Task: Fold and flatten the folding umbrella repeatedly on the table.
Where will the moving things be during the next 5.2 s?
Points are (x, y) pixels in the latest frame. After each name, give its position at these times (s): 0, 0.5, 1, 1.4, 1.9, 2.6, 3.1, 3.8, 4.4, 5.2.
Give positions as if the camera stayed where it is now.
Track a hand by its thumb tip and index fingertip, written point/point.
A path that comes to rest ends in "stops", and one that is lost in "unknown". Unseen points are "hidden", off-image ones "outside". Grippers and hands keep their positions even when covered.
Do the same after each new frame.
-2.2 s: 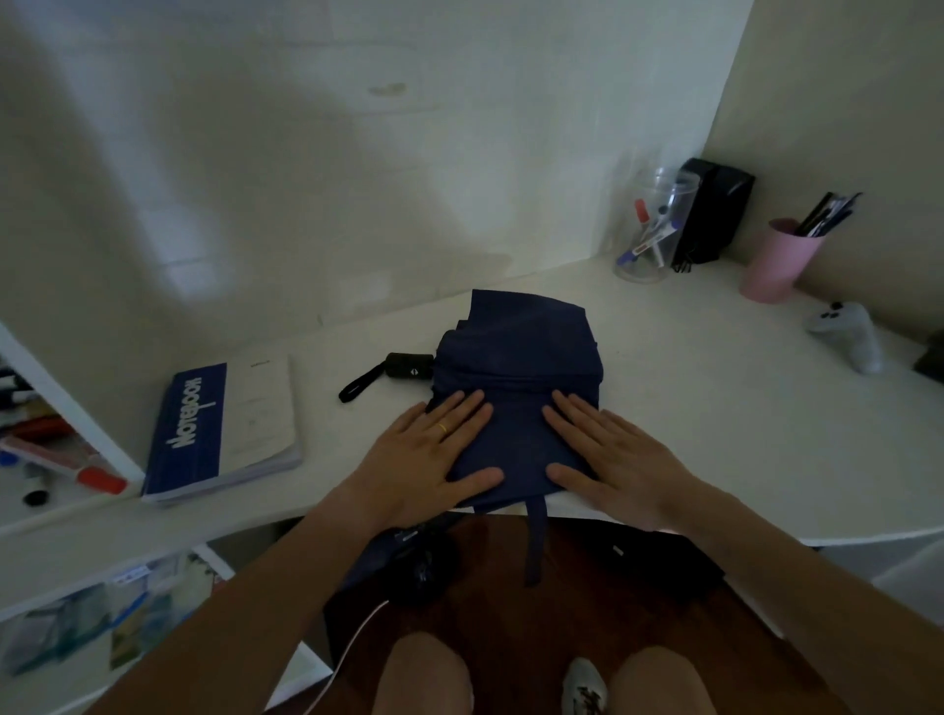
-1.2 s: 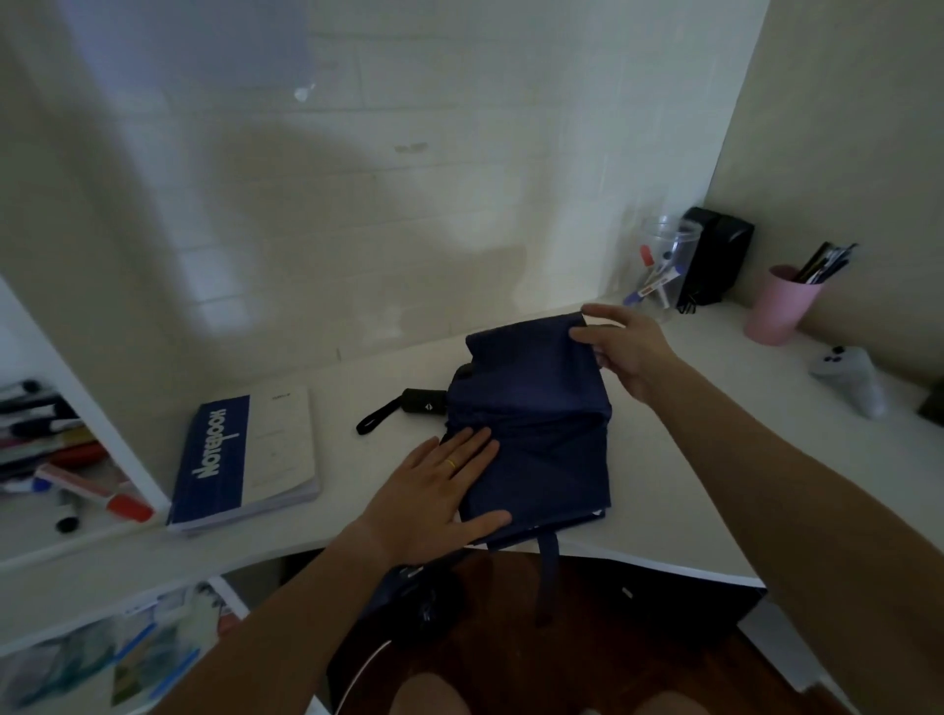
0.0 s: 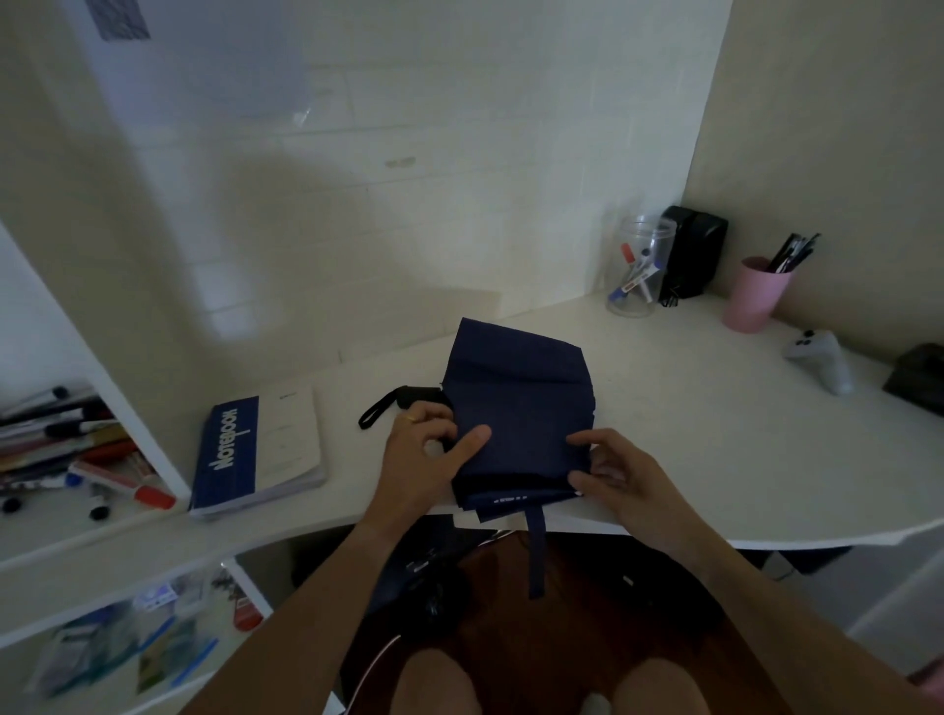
navy blue folding umbrella: (516, 413) (516, 414) (513, 413) (511, 412) (512, 413) (510, 416) (509, 432) (511, 435) (515, 439) (515, 442)
left hand: (483, 432)/(466, 455) (474, 448)/(445, 493) (475, 479)/(476, 443) (475, 484)/(471, 464) (498, 477)/(493, 436) (499, 483)/(491, 438) (496, 481)/(488, 448) (467, 420)/(466, 443) (465, 442)/(465, 458) (486, 451)/(489, 464)
right hand: (572, 475)/(569, 445) (571, 458)/(571, 442) (572, 479)/(567, 465) (517, 468)/(512, 433) (527, 482)/(528, 428) (547, 353)/(549, 333) (563, 442)/(559, 428) (568, 447)/(581, 419) (578, 440)/(595, 462) (575, 486)/(582, 470)

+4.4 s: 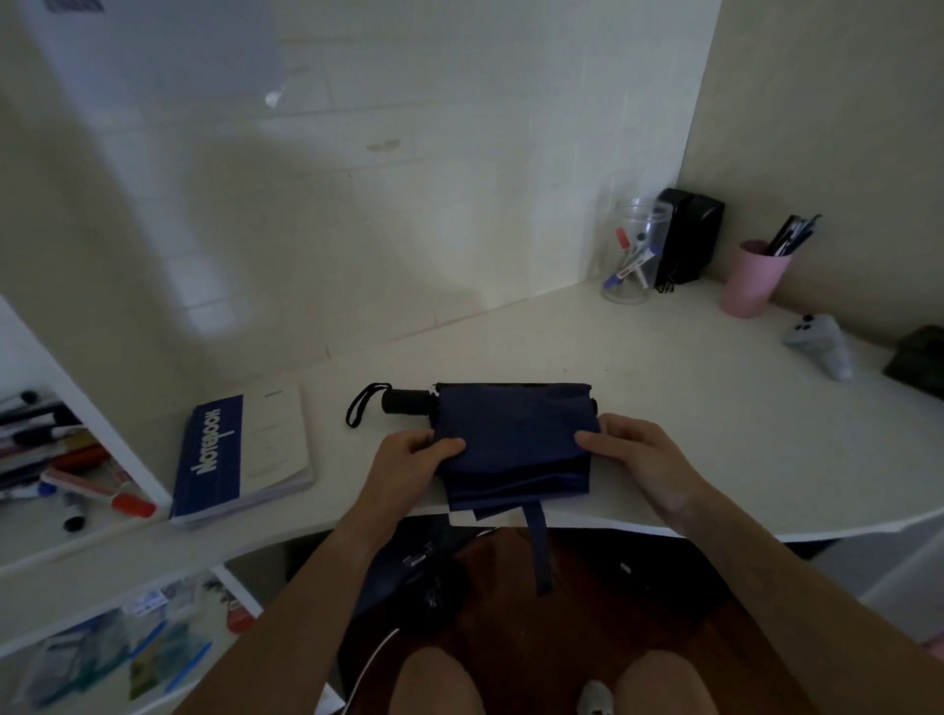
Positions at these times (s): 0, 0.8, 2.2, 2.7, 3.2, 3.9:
left hand: (459, 439)/(459, 456) (481, 448)/(485, 462) (481, 459)/(478, 468) (477, 475)/(471, 482) (470, 492)/(445, 499) (462, 500)/(454, 501)
right hand: (576, 435)/(594, 457) (573, 482)/(581, 466) (588, 468)/(580, 479) (559, 495)/(580, 486) (550, 502)/(544, 449) (549, 515)/(554, 518)

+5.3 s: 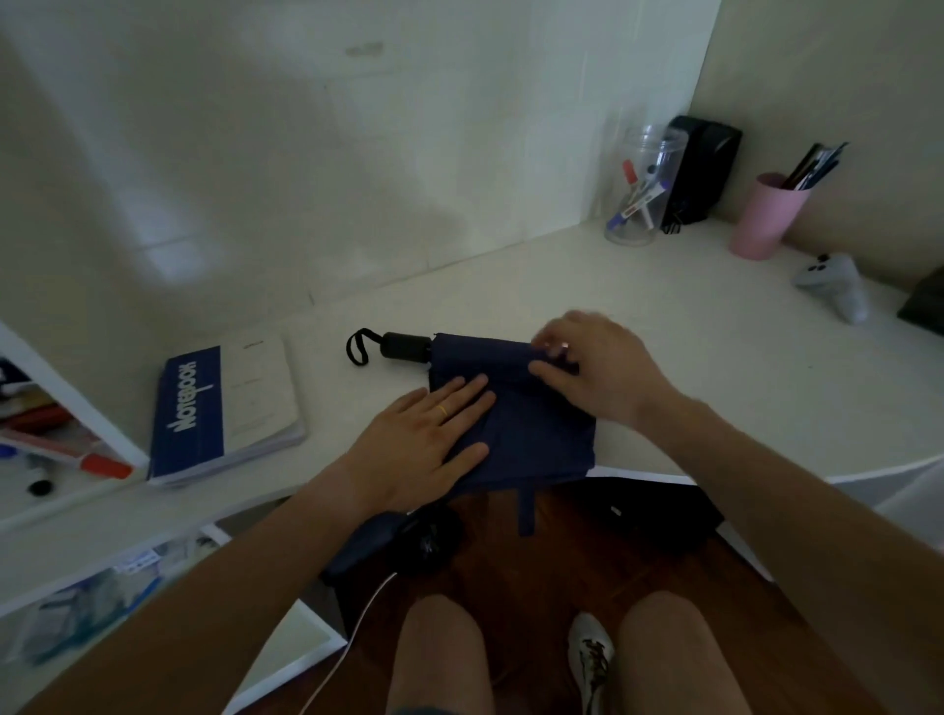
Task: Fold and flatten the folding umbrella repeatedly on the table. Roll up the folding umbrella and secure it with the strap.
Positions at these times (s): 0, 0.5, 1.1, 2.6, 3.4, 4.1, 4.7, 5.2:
navy blue folding umbrella: (507, 395) (509, 393) (516, 399) (544, 421) (552, 426) stops
left hand: (482, 441)/(489, 385) (485, 446)/(482, 391) (468, 384)/(479, 352) (536, 416)/(525, 396) (555, 439)/(538, 402) (536, 437)/(552, 425) (542, 436)/(556, 428) (547, 426)/(555, 423)
right hand: (532, 367)/(534, 342) (553, 384)/(533, 349) (555, 387)/(532, 349) (608, 427)/(596, 405) (580, 497)/(560, 481) (618, 422)/(603, 413) (598, 434)/(580, 388) (589, 432)/(579, 409)

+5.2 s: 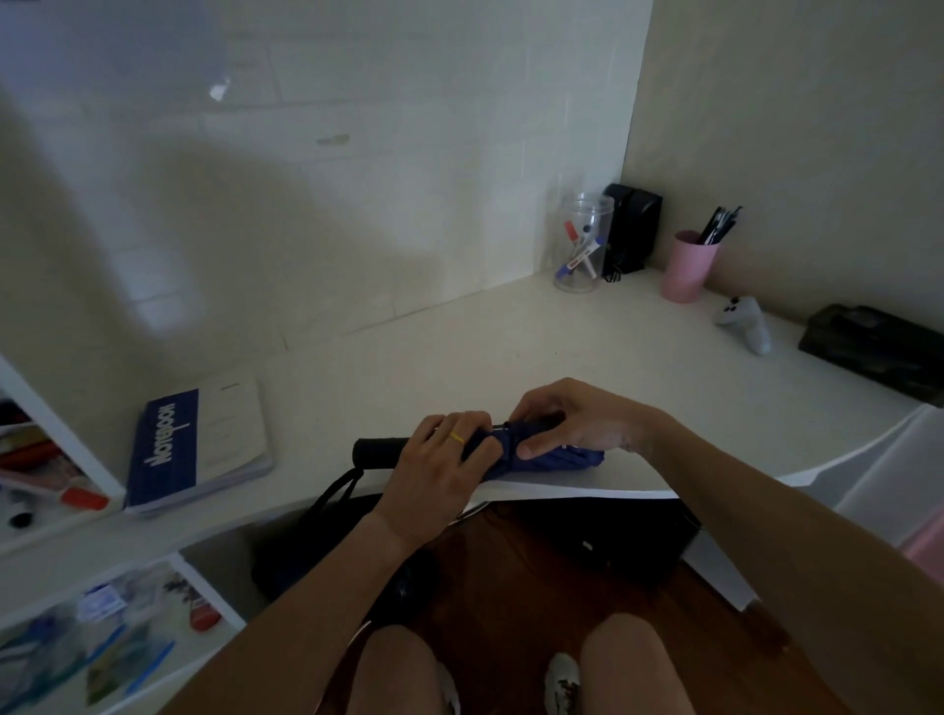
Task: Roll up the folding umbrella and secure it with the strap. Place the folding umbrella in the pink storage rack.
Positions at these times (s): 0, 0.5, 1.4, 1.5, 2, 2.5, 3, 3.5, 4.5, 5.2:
navy blue folding umbrella: (494, 448) (506, 368) (475, 349) (474, 339) (466, 321) (482, 292) (630, 347) (735, 444) outside outside
left hand: (484, 447)/(490, 444) (525, 378)/(496, 374) (448, 184)/(431, 220) (460, 181)/(454, 210) (511, 242)/(501, 265) (585, 309)/(579, 327) (608, 415)/(564, 417) (764, 522)/(707, 543) outside outside
right hand: (520, 451)/(513, 432) (523, 358)/(536, 308) (525, 451)/(528, 368) (540, 434)/(521, 379) (571, 389)/(548, 411) (572, 415)/(543, 451) (641, 221)/(687, 226) (832, 288)/(771, 292) outside outside

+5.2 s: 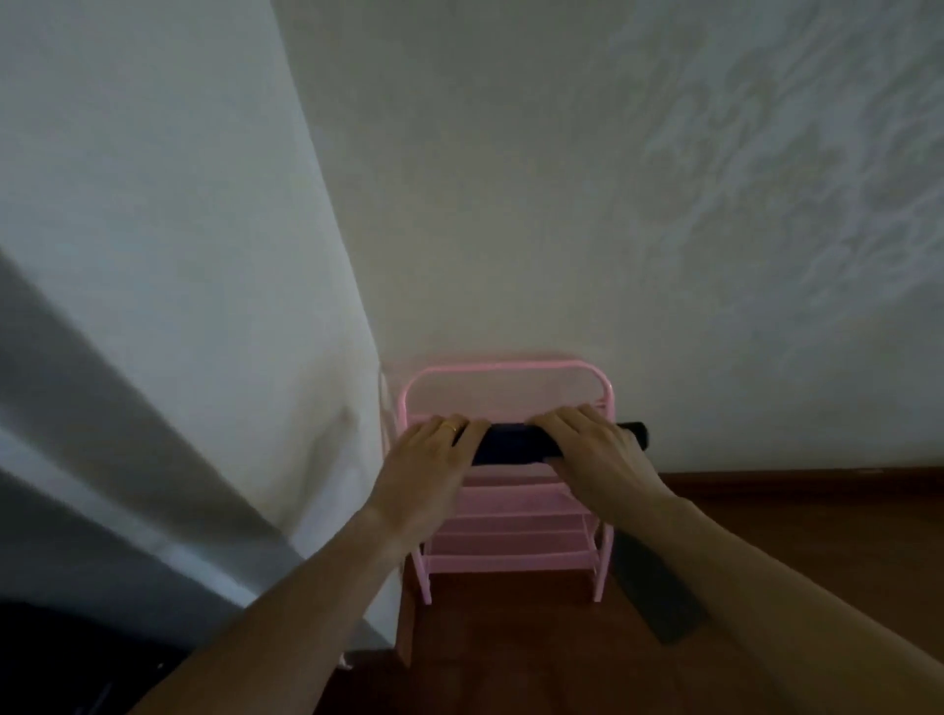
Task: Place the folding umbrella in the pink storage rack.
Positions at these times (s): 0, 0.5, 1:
navy blue folding umbrella: (524, 444) (506, 475) (506, 480)
left hand: (454, 480)/(483, 432) (469, 481)/(491, 461) (474, 491)/(481, 490)
right hand: (547, 460)/(533, 427) (524, 477)/(511, 464) (523, 491)/(517, 485)

